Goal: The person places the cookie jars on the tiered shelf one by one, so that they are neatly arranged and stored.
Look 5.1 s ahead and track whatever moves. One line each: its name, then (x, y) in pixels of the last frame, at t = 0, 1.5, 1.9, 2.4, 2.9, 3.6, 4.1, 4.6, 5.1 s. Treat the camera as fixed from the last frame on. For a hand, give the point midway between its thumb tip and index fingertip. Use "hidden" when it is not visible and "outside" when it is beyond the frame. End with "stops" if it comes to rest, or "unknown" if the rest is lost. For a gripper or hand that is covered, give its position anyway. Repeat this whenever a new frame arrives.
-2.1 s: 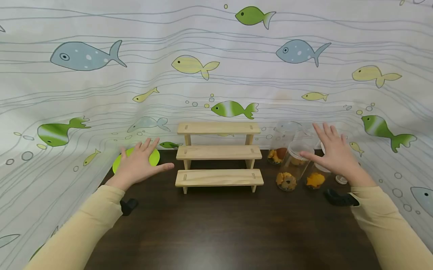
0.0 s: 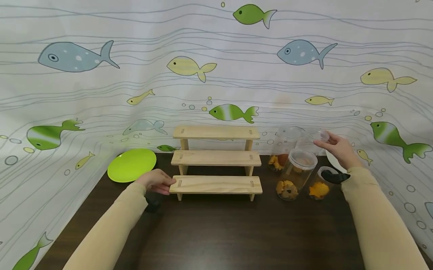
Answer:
tall clear jar with golden cookies: (310, 146) (325, 136) (328, 129) (329, 115) (304, 107) (248, 103) (220, 105) (211, 106) (208, 108)
right hand: (320, 136) (338, 120) (347, 108) (342, 90) (317, 81) (255, 76) (224, 77) (212, 80) (208, 81)

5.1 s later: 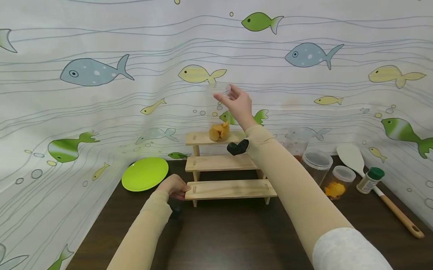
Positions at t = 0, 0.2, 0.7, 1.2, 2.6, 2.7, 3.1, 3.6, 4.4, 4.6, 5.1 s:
tall clear jar with brown and golden cookies: (296, 143) (296, 143) (296, 143) (296, 143) (296, 143) (296, 143) (296, 143) (296, 143) (323, 142) stops
right hand: (219, 88) (219, 87) (227, 85) (250, 84) (333, 119) (330, 120) (320, 123) (308, 129) (304, 135) stops

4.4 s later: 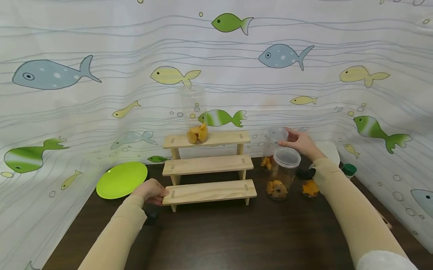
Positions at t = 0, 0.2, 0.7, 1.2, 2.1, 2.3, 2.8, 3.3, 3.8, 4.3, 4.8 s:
tall clear jar with brown and golden cookies: (273, 148) (272, 147) (271, 148) (273, 148) (286, 136) (291, 132) (286, 117) (266, 109) (242, 113) (230, 113) (228, 114)
right hand: (281, 135) (281, 136) (280, 135) (280, 137) (298, 122) (302, 115) (296, 99) (274, 89) (250, 92) (233, 93) (229, 92)

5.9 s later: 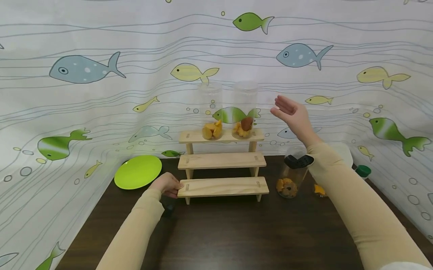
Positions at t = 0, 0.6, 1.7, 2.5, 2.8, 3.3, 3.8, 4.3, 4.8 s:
medium clear jar with chocolate chip cookie: (292, 174) (292, 174) (292, 174) (295, 172) (294, 172) (296, 167) (302, 156) (286, 149) (263, 143)
right hand: (273, 102) (295, 128) (303, 153) (301, 154) (301, 154) (305, 148) (312, 133) (296, 125) (271, 120)

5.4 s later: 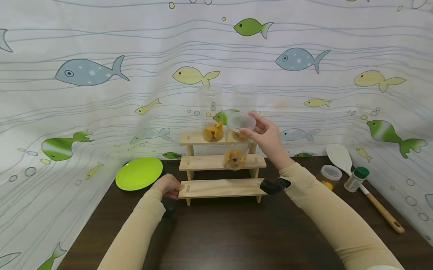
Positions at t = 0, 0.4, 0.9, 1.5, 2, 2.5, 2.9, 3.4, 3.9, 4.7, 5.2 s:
medium clear jar with chocolate chip cookie: (237, 141) (228, 140) (215, 138) (212, 140) stops
right hand: (242, 120) (231, 119) (217, 116) (213, 117) (212, 117) (226, 124) (253, 140) (281, 140) (308, 149) (339, 165) (334, 172)

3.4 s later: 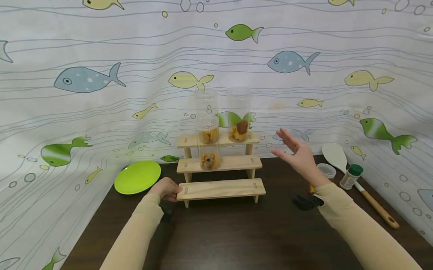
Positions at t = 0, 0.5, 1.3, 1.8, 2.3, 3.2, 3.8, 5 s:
small clear jar with orange cookies: (322, 177) (322, 177) (322, 177) (321, 180) (320, 179) (312, 175) (292, 164) (250, 149)
right hand: (275, 140) (301, 148) (332, 163) (328, 170) (328, 172) (322, 165) (302, 153) (256, 138)

